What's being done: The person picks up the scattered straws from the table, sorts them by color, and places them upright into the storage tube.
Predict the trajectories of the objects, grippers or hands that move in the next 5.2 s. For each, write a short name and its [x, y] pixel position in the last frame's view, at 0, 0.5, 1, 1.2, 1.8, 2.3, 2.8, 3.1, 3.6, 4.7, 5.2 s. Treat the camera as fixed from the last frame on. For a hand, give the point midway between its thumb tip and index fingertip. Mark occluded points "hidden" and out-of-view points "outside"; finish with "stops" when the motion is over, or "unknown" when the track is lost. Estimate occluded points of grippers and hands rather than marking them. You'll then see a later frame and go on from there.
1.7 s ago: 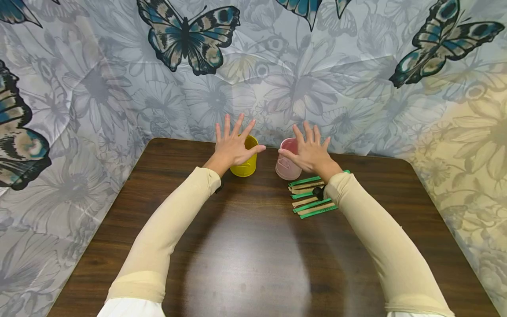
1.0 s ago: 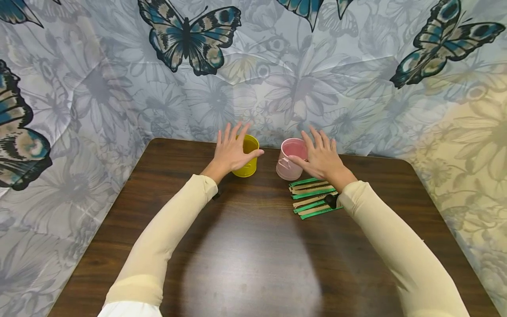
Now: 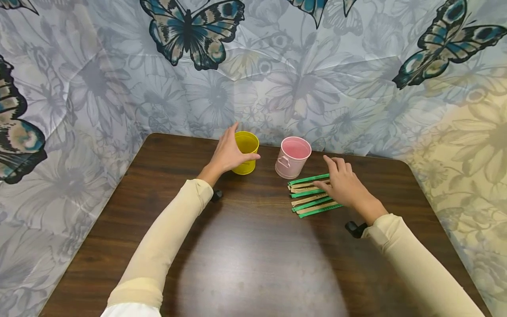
brown paper-wrapped straw: [329, 203] [329, 203] [329, 203] [329, 203] [330, 202] [332, 203] [331, 191] [326, 183] [305, 172] [251, 122] [236, 127]
right hand: [327, 170] [329, 191] [333, 207] [333, 209] [331, 209] [334, 208] [332, 195] [325, 185] [305, 172] [253, 122] [240, 126]

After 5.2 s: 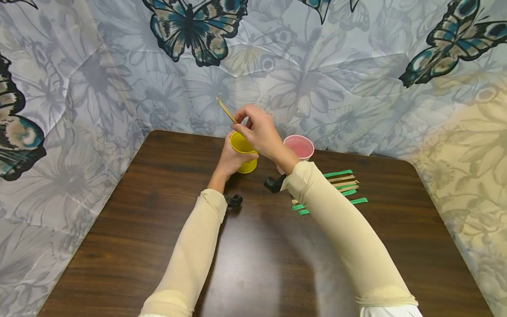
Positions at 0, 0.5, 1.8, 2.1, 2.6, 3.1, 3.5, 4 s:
brown paper-wrapped straw: [238, 125] [237, 132] [230, 141] stops
right hand: [241, 124] [242, 134] [255, 149] [271, 158] [294, 176] [312, 190] [320, 194] [322, 197]

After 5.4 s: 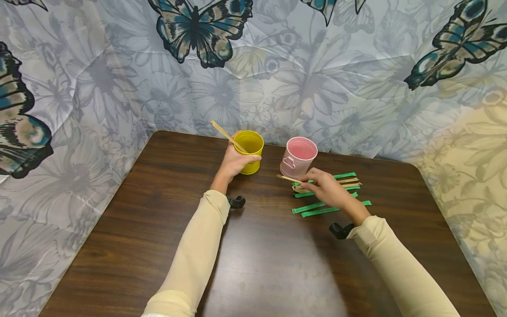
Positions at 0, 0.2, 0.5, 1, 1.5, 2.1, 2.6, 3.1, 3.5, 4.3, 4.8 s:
brown paper-wrapped straw: [309, 184] [304, 185] [291, 176] [273, 143] [258, 120] [241, 137] [240, 141] [236, 146] stops
right hand: [307, 184] [301, 184] [290, 174] [273, 140] [258, 117] [241, 132] [243, 140] [251, 144] [268, 163] [306, 185] [323, 187]

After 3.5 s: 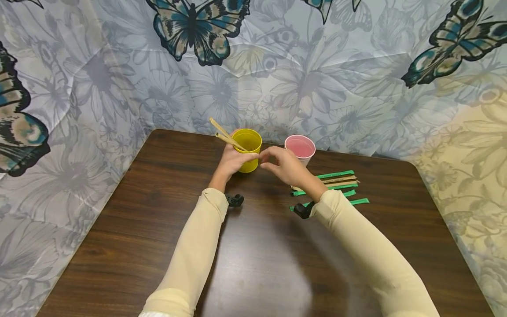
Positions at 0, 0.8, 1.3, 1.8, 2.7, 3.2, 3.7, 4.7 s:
brown paper-wrapped straw: [327, 181] [327, 181] [327, 181] [324, 182] [317, 185] [297, 182] [282, 164] [254, 116]
right hand: [266, 162] [304, 183] [321, 185] [321, 187] [311, 184] [294, 180] [283, 162] [255, 114]

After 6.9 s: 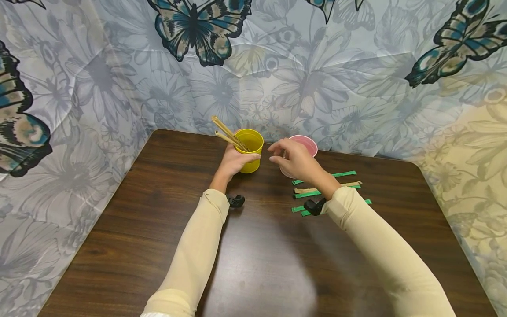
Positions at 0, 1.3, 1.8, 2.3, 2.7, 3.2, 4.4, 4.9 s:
brown paper-wrapped straw: [318, 189] [318, 189] [328, 188] [329, 189] [329, 189] [329, 190] [298, 175] [279, 153]
right hand: [277, 155] [324, 185] [323, 188] [324, 191] [325, 191] [324, 188] [298, 174] [281, 151]

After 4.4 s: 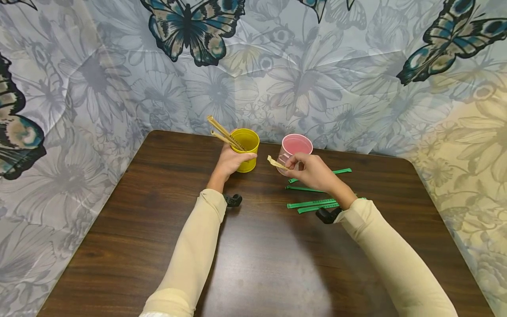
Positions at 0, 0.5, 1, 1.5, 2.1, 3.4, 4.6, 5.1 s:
brown paper-wrapped straw: [293, 173] [275, 151] [258, 129] [250, 118] [244, 128] stops
left hand: [255, 141] [255, 142] [257, 142] [256, 142] [256, 141] [257, 142] [240, 163] [271, 176]
right hand: [294, 173] [276, 149] [261, 125] [255, 113] [250, 126] [263, 148] [315, 196] [319, 202]

